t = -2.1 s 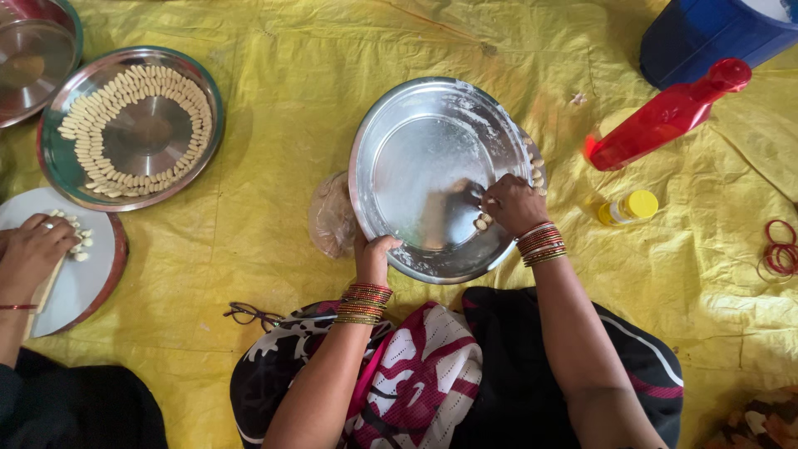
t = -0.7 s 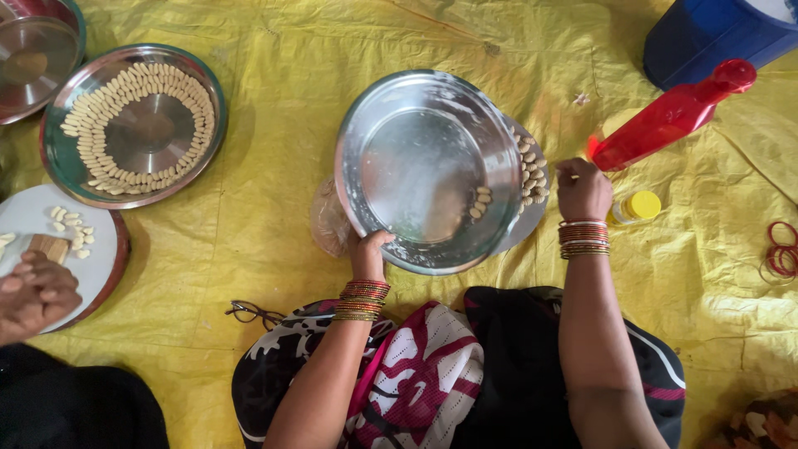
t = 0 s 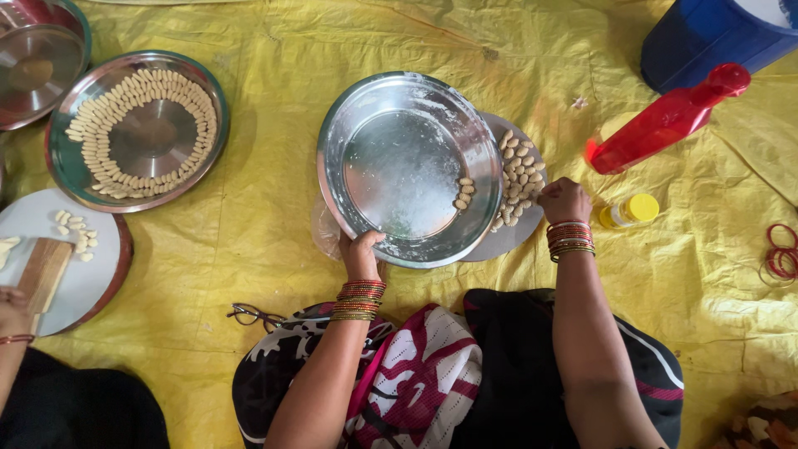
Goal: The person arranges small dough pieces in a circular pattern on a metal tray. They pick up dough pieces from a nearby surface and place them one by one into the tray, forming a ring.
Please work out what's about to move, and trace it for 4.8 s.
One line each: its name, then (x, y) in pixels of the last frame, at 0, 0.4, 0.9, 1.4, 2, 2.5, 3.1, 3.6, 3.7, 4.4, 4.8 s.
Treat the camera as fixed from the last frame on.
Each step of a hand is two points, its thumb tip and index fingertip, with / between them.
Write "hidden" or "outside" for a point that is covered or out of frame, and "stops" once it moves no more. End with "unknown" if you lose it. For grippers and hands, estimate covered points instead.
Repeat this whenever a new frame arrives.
flour-dusted steel tray: (410, 170) (424, 174) (436, 177) (437, 178) (418, 169) (407, 168) (446, 182) (447, 182) (447, 183) (411, 166) (414, 170)
small oval dough piece: (466, 182) (476, 191) (487, 198) (487, 199) (474, 183) (464, 178) (496, 206) (494, 208) (495, 209) (464, 181) (466, 186)
small oval dough piece: hidden (525, 175) (494, 190) (491, 190) (476, 176) (465, 170) (499, 199) (499, 201) (499, 201) (467, 173) (469, 179)
small oval dough piece: hidden hidden hidden hidden hidden hidden (503, 188) (500, 192) (500, 193) (465, 165) (468, 170)
left hand: (377, 234)/(363, 209) (386, 237)/(373, 210) (393, 241)/(383, 215) (393, 239)/(385, 218) (380, 236)/(366, 210) (376, 235)/(360, 211) (398, 242)/(387, 211) (396, 241)/(388, 215) (396, 242)/(388, 215) (376, 233)/(359, 204) (378, 235)/(360, 204)
right hand: (536, 198)/(546, 194) (534, 177)/(532, 173) (507, 189)/(499, 187) (503, 189)/(499, 187) (539, 194)/(539, 195) (533, 202)/(541, 198) (513, 187)/(509, 180) (512, 186)/(505, 185) (513, 183)/(510, 182) (539, 186)/(545, 181) (540, 185)/(545, 182)

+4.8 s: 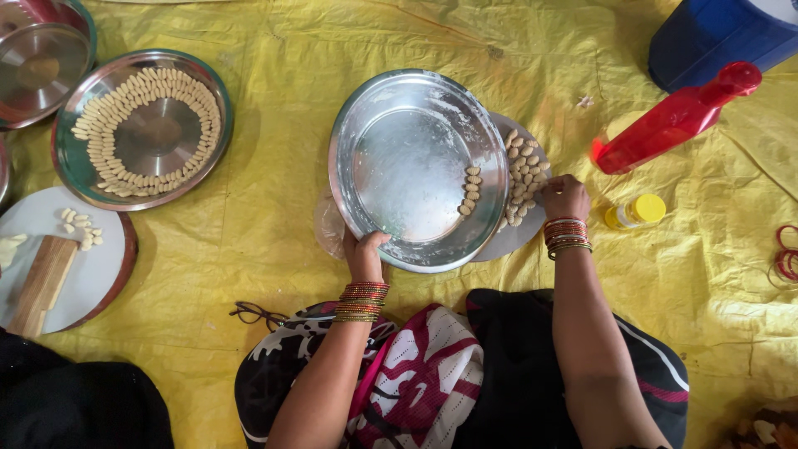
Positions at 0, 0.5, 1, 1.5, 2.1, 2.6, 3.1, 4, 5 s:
flour-dusted steel tray: (419, 171) (419, 172) (420, 172) (450, 187) (457, 191) (454, 190) (450, 189) (431, 175) (448, 185)
small oval dough piece: (471, 187) (471, 189) (472, 189) (496, 212) (499, 219) (497, 218) (494, 215) (484, 196) (494, 211)
small oval dough piece: (474, 180) (473, 182) (474, 182) (500, 204) (504, 212) (502, 211) (499, 208) (487, 188) (499, 204)
small oval dough piece: (473, 171) (473, 173) (474, 173) (501, 195) (505, 203) (503, 202) (500, 200) (488, 179) (500, 196)
small oval dough piece: hidden hidden hidden (511, 170) (505, 184) (503, 184) (499, 182) (484, 162) (500, 178)
left hand: (382, 235)/(365, 204) (382, 236)/(367, 205) (382, 236)/(366, 206) (399, 245)/(388, 213) (404, 247)/(384, 207) (403, 244)/(383, 204) (399, 244)/(390, 210) (388, 236)/(376, 210) (397, 240)/(392, 219)
right hand: (546, 186)/(551, 183) (543, 185)/(543, 187) (556, 184)/(557, 182) (519, 173)/(519, 165) (513, 192)/(514, 188) (516, 193)/(515, 190) (516, 187)/(514, 188) (565, 169)/(566, 162) (527, 169)/(523, 158)

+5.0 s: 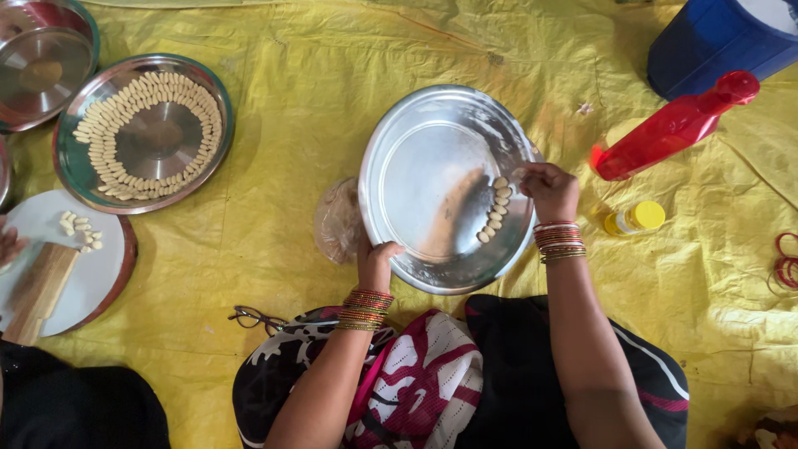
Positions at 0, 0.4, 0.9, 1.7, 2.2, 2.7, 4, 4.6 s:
flour-dusted steel tray: (449, 190) (460, 195) (456, 193) (418, 176) (443, 186) (462, 198) (403, 168) (419, 174)
small oval dough piece: (495, 216) (502, 226) (499, 223) (471, 193) (491, 211) (503, 230) (462, 178) (474, 189)
small oval dough piece: (500, 208) (507, 219) (504, 216) (474, 186) (496, 204) (508, 223) (463, 171) (475, 182)
small oval dough piece: (501, 201) (511, 211) (506, 208) (474, 177) (497, 196) (511, 216) (462, 162) (475, 173)
small oval dough piece: (501, 183) (511, 195) (508, 191) (470, 161) (496, 179) (513, 199) (456, 146) (471, 157)
small oval dough piece: (516, 173) (508, 185) (505, 183) (465, 154) (493, 172) (511, 192) (450, 140) (466, 150)
small oval dough piece: hidden hidden hidden hidden (523, 163) (510, 184) (446, 132) (462, 142)
left hand: (398, 244)/(393, 223) (404, 249)/(378, 203) (401, 248)/(389, 212) (380, 237)/(367, 212) (395, 243)/(387, 218) (404, 248)/(395, 217) (370, 234)/(357, 213) (382, 238)/(369, 215)
right hand: (528, 174)/(524, 163) (517, 184)/(514, 177) (535, 175)/(534, 170) (549, 178)/(551, 173) (534, 169)/(526, 157) (521, 181)/(514, 176) (534, 197)/(538, 198) (526, 178)/(525, 174)

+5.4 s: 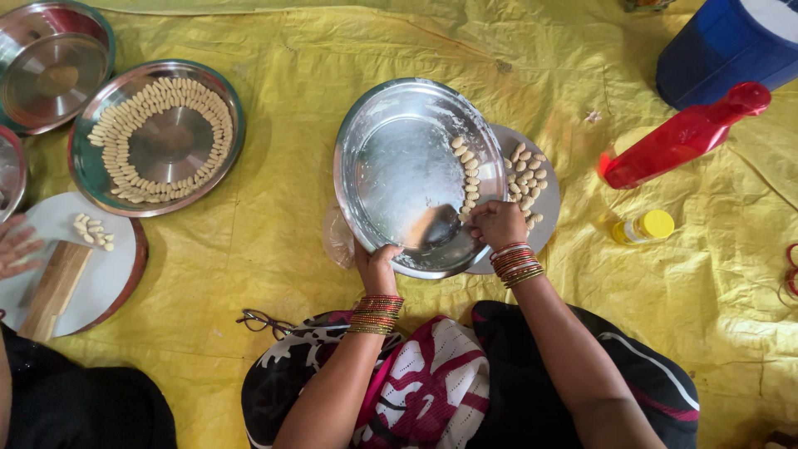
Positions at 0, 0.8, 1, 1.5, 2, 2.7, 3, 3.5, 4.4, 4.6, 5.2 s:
flour-dusted steel tray: (421, 178) (414, 174) (412, 174) (420, 177) (417, 177) (447, 183) (444, 185) (428, 179) (437, 186) (447, 188) (448, 192)
small oval dough piece: (468, 157) (466, 151) (462, 150) (470, 154) (470, 154) (497, 164) (493, 166) (479, 156) (485, 168) (496, 175) (495, 180)
small oval dough piece: (461, 150) (460, 144) (456, 144) (464, 147) (464, 147) (491, 157) (488, 159) (473, 150) (479, 161) (491, 167) (490, 172)
small oval dough piece: (458, 142) (455, 137) (451, 137) (460, 140) (459, 140) (486, 148) (483, 152) (468, 142) (477, 153) (489, 159) (488, 165)
small oval dough piece: hidden hidden hidden hidden (540, 215) (488, 228) (484, 233) (477, 227) (479, 239) hidden hidden
small oval dough piece: hidden hidden hidden hidden hidden hidden hidden hidden (505, 223) (479, 242) (475, 252)
left hand: (394, 248)/(368, 216) (390, 243)/(364, 214) (389, 244)/(364, 215) (393, 245)/(369, 215) (393, 245)/(366, 216) (412, 252)/(391, 222) (411, 252)/(386, 220) (400, 248)/(380, 222) (405, 251)/(383, 218) (407, 251)/(393, 222) (408, 254)/(390, 217)
right hand: (476, 217)/(472, 217) (550, 215)/(550, 206) (544, 220)/(549, 214) (545, 226)/(546, 212) (544, 217)/(545, 210) (497, 229)/(493, 223) (492, 234)/(492, 230) (552, 213)/(551, 213) (511, 226)/(510, 218) (485, 242)/(480, 235) (477, 247)/(474, 248)

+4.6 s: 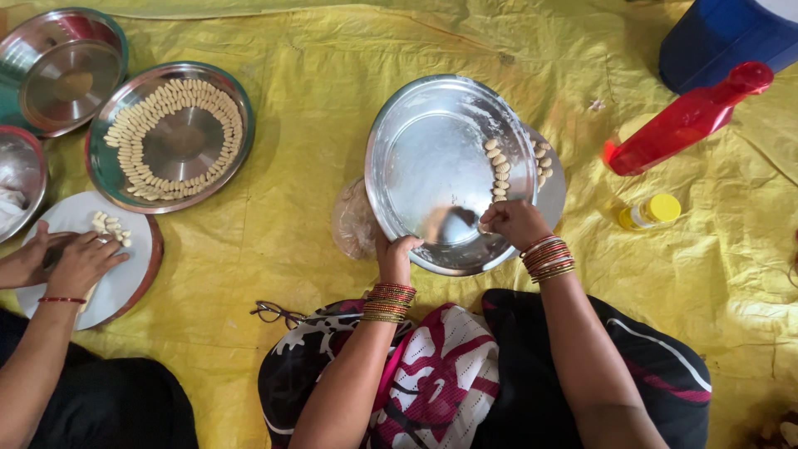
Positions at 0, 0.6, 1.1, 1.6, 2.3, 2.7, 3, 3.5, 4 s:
flour-dusted steel tray: (451, 175) (452, 177) (451, 177) (448, 177) (443, 174) (435, 169) (438, 170) (434, 170) (416, 168)
small oval dough piece: (499, 160) (498, 164) (496, 163) (493, 164) (489, 158) (482, 151) (486, 153) (482, 150) (462, 142)
small oval dough piece: (494, 152) (493, 157) (491, 156) (488, 157) (484, 151) (477, 144) (480, 146) (477, 144) (455, 138)
small oval dough piece: (491, 145) (490, 149) (487, 149) (484, 149) (480, 144) (473, 136) (477, 139) (473, 137) (450, 130)
small oval dough piece: (484, 227) (480, 237) (482, 233) (479, 233) (475, 232) (472, 225) (472, 225) (474, 224) (465, 215)
left hand: (414, 237)/(400, 210) (415, 239)/(396, 204) (414, 238)/(394, 204) (412, 238)/(390, 205) (409, 236)/(390, 205) (406, 234)/(379, 201) (408, 236)/(383, 200) (405, 235)/(381, 202) (396, 233)/(369, 206)
right hand: (489, 227)/(485, 221) (482, 232)/(479, 233) (485, 221)/(487, 222) (482, 229)/(482, 225) (510, 209)/(509, 207) (497, 210)/(499, 205) (470, 227)/(473, 221) (517, 197)/(516, 194) (533, 217)/(535, 220)

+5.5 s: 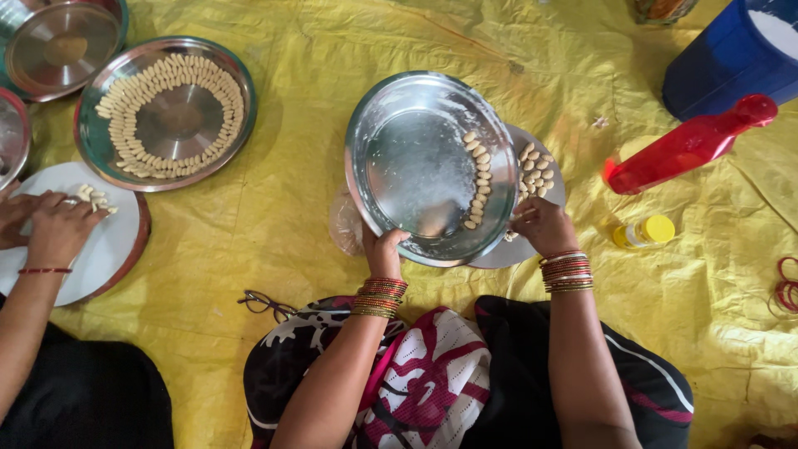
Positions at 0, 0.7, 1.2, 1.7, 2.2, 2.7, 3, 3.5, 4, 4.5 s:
flour-dusted steel tray: (431, 168) (451, 175) (443, 172) (432, 168) (435, 169) (439, 171) (439, 168) (417, 157) (414, 160) (441, 169)
small oval dough piece: (479, 151) (498, 165) (492, 160) (480, 151) (483, 153) (486, 158) (486, 155) (467, 139) (461, 138) (488, 157)
small oval dough piece: (474, 145) (493, 158) (488, 152) (475, 145) (478, 147) (481, 151) (481, 149) (461, 133) (455, 132) (485, 149)
small oval dough piece: (470, 137) (491, 150) (485, 145) (471, 137) (475, 139) (479, 143) (477, 141) (456, 125) (451, 125) (482, 141)
small oval dough piece: (512, 220) (472, 241) (467, 237) (464, 231) (465, 231) hidden hidden hidden hidden hidden
small oval dough piece: hidden hidden hidden hidden (517, 215) (459, 237) (460, 238) (453, 223) (452, 222) hidden
small oval dough piece: hidden hidden hidden hidden hidden hidden hidden hidden (520, 228) (456, 237)
right hand: (510, 226)/(517, 217) (473, 239)/(472, 237) (513, 214)/(517, 211) (521, 232)/(529, 232) (517, 218)/(523, 212) (461, 234)/(469, 239) (473, 225)/(487, 231) (515, 230)/(524, 231) (519, 227)/(528, 225) (457, 243)/(462, 236)

